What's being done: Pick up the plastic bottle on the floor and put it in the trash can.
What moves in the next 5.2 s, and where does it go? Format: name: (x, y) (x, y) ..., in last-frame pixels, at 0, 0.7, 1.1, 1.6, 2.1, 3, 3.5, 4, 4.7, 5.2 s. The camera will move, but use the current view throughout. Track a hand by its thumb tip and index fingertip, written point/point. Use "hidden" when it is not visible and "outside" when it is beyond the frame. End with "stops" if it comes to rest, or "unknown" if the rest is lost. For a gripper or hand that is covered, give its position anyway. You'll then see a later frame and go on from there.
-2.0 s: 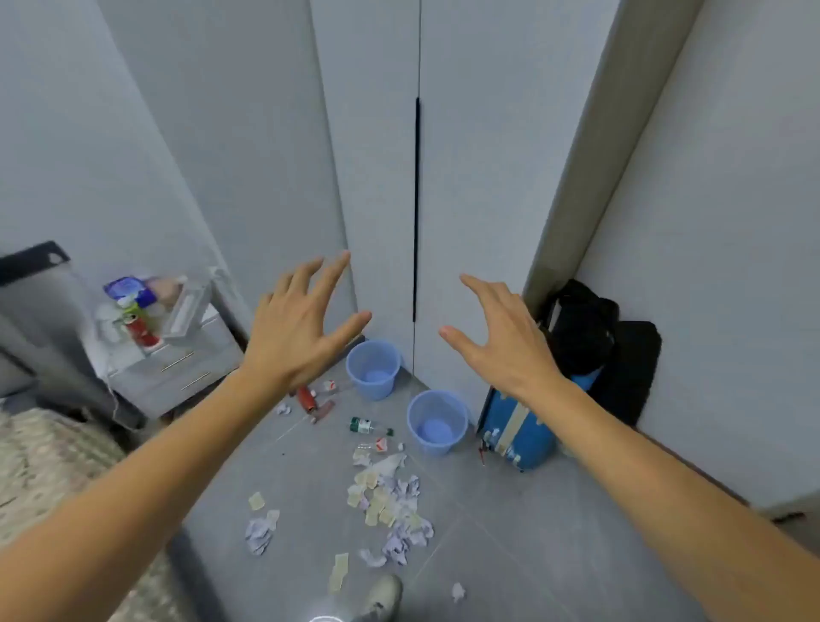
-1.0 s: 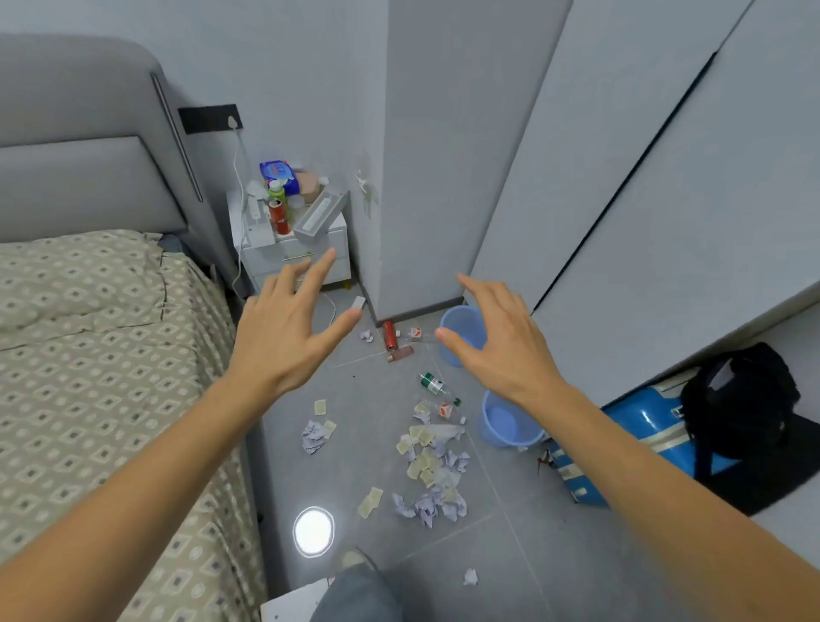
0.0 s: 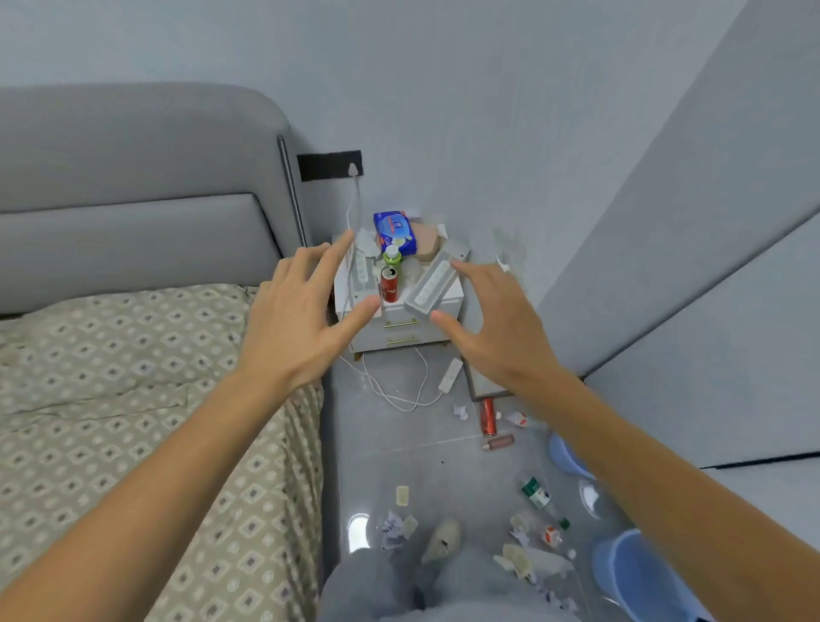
clear bottle with green cap: (543, 501) (543, 501) (543, 501) (543, 501) (543, 501) (554, 512) (555, 491) (617, 460) (582, 427) (585, 436)
clear bottle with white cap and red label: (548, 535) (548, 535) (548, 535) (548, 535) (548, 535) (551, 534) (546, 537) (639, 553) (593, 452) (594, 444)
left hand: (372, 292)/(347, 228) (539, 245)/(568, 214) (595, 426)/(630, 401) (702, 601)/(737, 570) (601, 537)/(622, 525) (552, 518)/(569, 509) (542, 495)/(553, 487) (612, 472)/(616, 461) (581, 436)/(588, 419) (549, 415)/(551, 411)
right hand: (437, 311)/(454, 264) (563, 294)/(613, 290) (604, 513)/(656, 530) outside (611, 578)/(640, 594) (555, 530)/(566, 549) (541, 527)/(561, 545) (634, 541)/(657, 565) (591, 447)/(604, 454) (564, 466)/(571, 467)

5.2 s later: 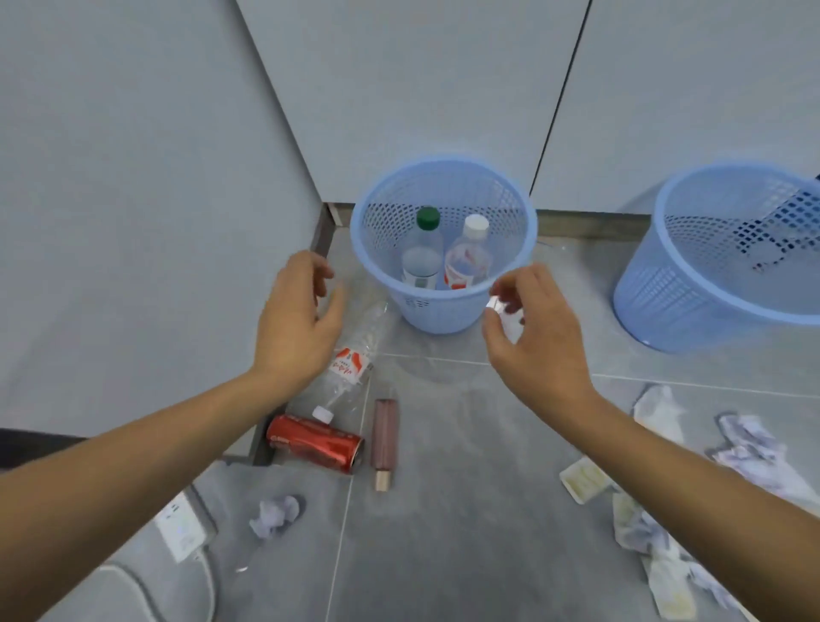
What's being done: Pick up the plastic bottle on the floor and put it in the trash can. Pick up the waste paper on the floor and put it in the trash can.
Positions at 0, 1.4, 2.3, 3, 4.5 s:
clear bottle with white cap and red label: (351, 360) (390, 197) (342, 246) (444, 252) (444, 252)
slim pink bottle: (384, 441) (432, 234) hidden hidden hidden
white tissue sheet: (659, 413) (659, 413) (659, 413) (659, 413) (725, 230)
white tissue sheet: (816, 509) (816, 509) (816, 509) (816, 509) outside
left hand: (338, 289)/(329, 280) (406, 198)/(371, 176) (369, 238)/(330, 208) (660, 452)/(650, 403) (762, 217)/(745, 165)
right hand: (490, 313)/(496, 295) (434, 245)/(459, 237) (403, 260)/(415, 273) (717, 487)/(728, 454) outside

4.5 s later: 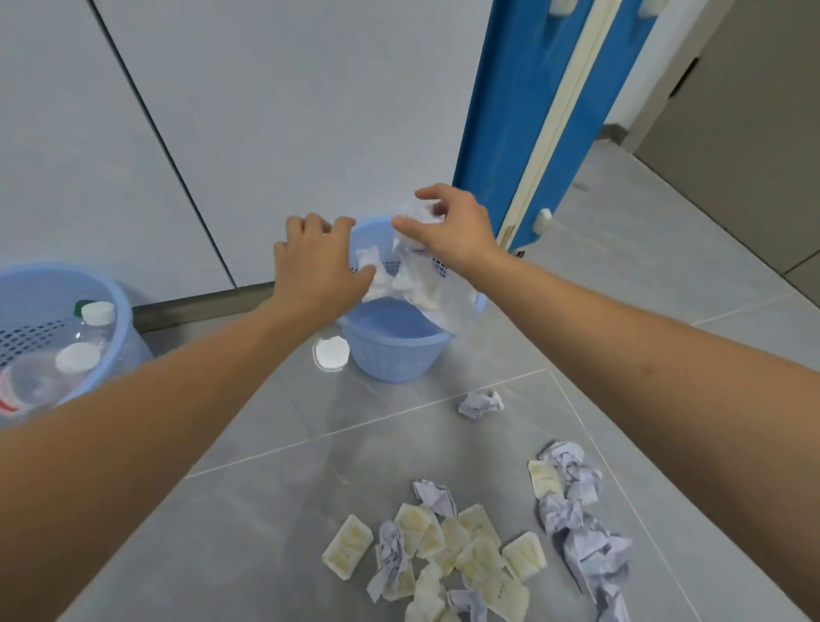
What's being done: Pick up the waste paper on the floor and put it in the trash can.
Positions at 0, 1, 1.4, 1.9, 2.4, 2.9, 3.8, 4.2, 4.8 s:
white tissue sheet: (379, 274) (383, 313) (383, 313) (383, 313) (383, 313) (383, 313) hidden hidden hidden
white tissue sheet: (433, 282) (402, 317) (402, 317) (402, 317) (402, 317) hidden hidden hidden hidden
crumpled paper wad: (559, 513) (534, 523) (512, 526) (508, 511) (407, 241) (411, 329) hidden hidden hidden
crumpled paper with yellowish packet: (388, 558) (393, 536) (380, 503) (405, 517) (371, 463) (391, 281) hidden hidden hidden
bunch of yellowish packets and tissue: hidden (420, 594) (420, 594) (420, 594) (420, 594) (420, 594) (403, 581) (384, 574) (412, 293)
bunch of yellowish packets: (468, 545) (468, 545) (468, 545) (468, 545) (468, 545) (468, 545) (449, 581) (446, 574) (444, 575)
left hand: (371, 266)/(349, 226) (386, 615)/(400, 574) (397, 563)/(396, 525) (387, 586)/(402, 543) (362, 486)/(368, 483) (382, 286)/(395, 274) outside/(408, 611) (392, 593)/(388, 594) (408, 270)/(382, 229)
right hand: (396, 215)/(415, 196) (551, 541)/(545, 509) (505, 549)/(499, 503) (503, 525)/(498, 513) (386, 260)/(396, 234) (473, 411)/(469, 395) outside/(449, 581) (483, 612)/(458, 587) (477, 594)/(455, 571)

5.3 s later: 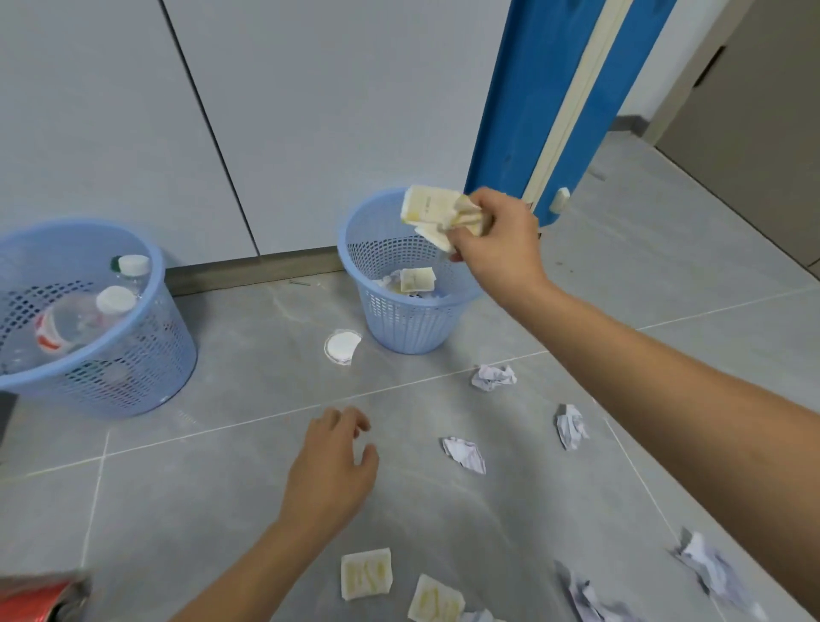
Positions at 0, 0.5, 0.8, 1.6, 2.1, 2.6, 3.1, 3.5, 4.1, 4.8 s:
blue plastic wastebasket: (410, 272) (410, 272) (410, 272) (410, 272) (410, 272) (410, 272) (419, 267) (399, 316) (399, 329) (399, 329)
crumpled paper ball: (493, 377) (493, 377) (493, 377) (512, 402) (549, 395) (379, 209) hidden hidden hidden hidden
crumpled paper scrap: (464, 454) (464, 454) (478, 465) (497, 402) (536, 403) (375, 218) hidden hidden hidden hidden
crumpled paper ball: (570, 426) (570, 426) (574, 430) (707, 442) (675, 403) (449, 182) hidden hidden hidden hidden
small crumpled paper ball: (697, 434) (697, 434) (697, 434) (695, 433) (677, 396) (454, 173) hidden hidden hidden hidden
long crumpled paper scrap: (715, 569) (715, 569) (715, 569) (715, 569) (715, 569) (715, 569) (715, 569) (715, 569) (697, 617) outside
large crumpled paper: (589, 599) (589, 599) (589, 599) (589, 599) (589, 599) (589, 599) (589, 599) (589, 599) outside (542, 593)
bunch of yellowish packets: (439, 213) (412, 283) (412, 283) (412, 283) (412, 283) (412, 283) hidden hidden hidden hidden
left hand: (369, 445)/(368, 428) (451, 457)/(440, 423) (494, 481)/(489, 444) (514, 404)/(509, 399) (554, 393)/(551, 389) (391, 217)/(384, 204) (440, 335)/(437, 303) (400, 399)/(412, 373) outside/(658, 618) outside
right hand: (455, 235)/(457, 230) (529, 359)/(527, 337) (562, 448)/(566, 410) (685, 436)/(695, 433) (659, 405)/(666, 396) (429, 192)/(445, 177) (504, 289)/(501, 263) (648, 479)/(636, 441) outside outside

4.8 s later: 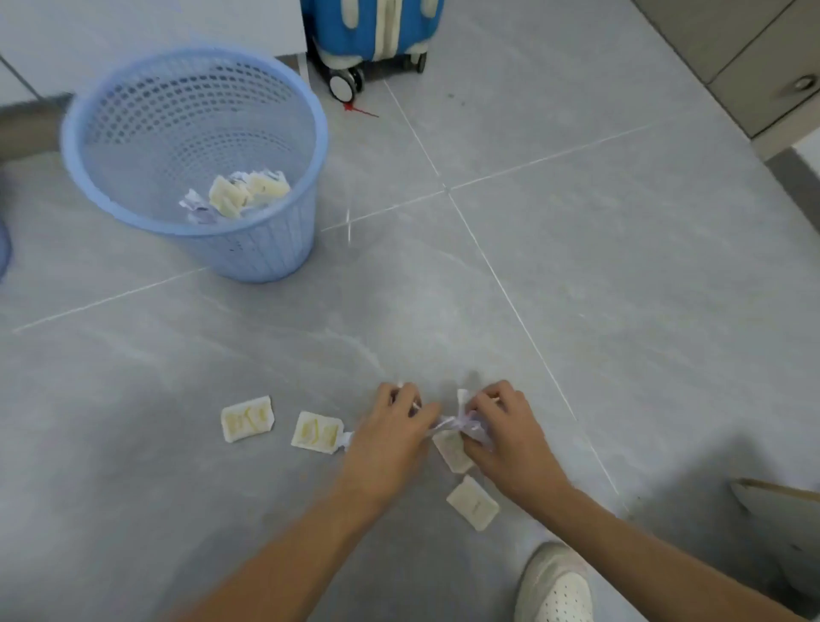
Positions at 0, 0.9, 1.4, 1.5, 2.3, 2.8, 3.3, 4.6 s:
flat yellowish packet: (247, 418) (247, 418) (247, 418) (251, 419) (270, 465) (283, 496) (166, 274) hidden
flat yellowish packet: (316, 432) (316, 432) (316, 432) (324, 434) (313, 496) (281, 501) (158, 258) hidden
paper scrap with yellowish packets: (369, 452) (369, 452) (361, 459) (362, 466) (339, 510) (317, 538) (279, 337) hidden
flat yellowish packet: (452, 449) (452, 449) (452, 449) (452, 449) (452, 449) (452, 449) (452, 449) (452, 467)
left hand: (422, 448)/(427, 424) (154, 212)/(136, 184) (314, 480)/(313, 414) (319, 493)/(321, 431) (297, 508)/(301, 502) (266, 512)/(272, 506) (125, 279)/(106, 282) (440, 476)/(450, 454)
right hand: (460, 434)/(467, 418) (258, 193)/(265, 163) (349, 512)/(354, 438) (357, 506)/(356, 448) (364, 500)/(347, 486) (324, 569)/(307, 535) (280, 346)/(253, 345) (471, 514)/(474, 496)

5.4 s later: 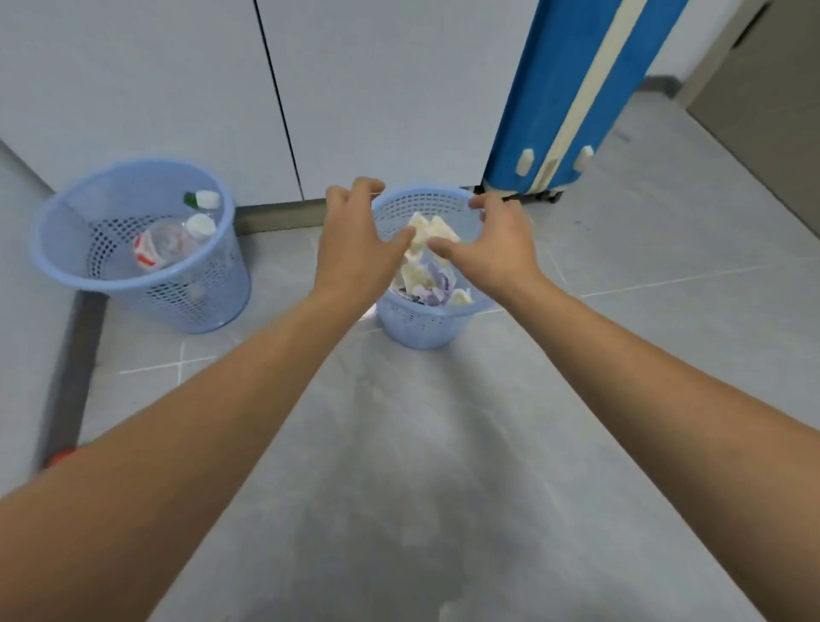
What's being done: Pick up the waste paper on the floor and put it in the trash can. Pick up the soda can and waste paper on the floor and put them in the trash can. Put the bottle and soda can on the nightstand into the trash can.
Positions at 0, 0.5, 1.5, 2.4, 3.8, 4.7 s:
red soda can: (60, 457) (60, 457) (60, 457) (100, 435) (21, 227) (21, 227)
small crumpled white paper: (81, 555) (81, 555) (81, 555) (315, 325) hidden hidden
left hand: (409, 229)/(390, 194) outside outside (106, 477)/(85, 429) unknown
right hand: (434, 238)/(464, 209) (124, 369)/(123, 343) (53, 604)/(32, 550) (288, 343)/(286, 323) unknown

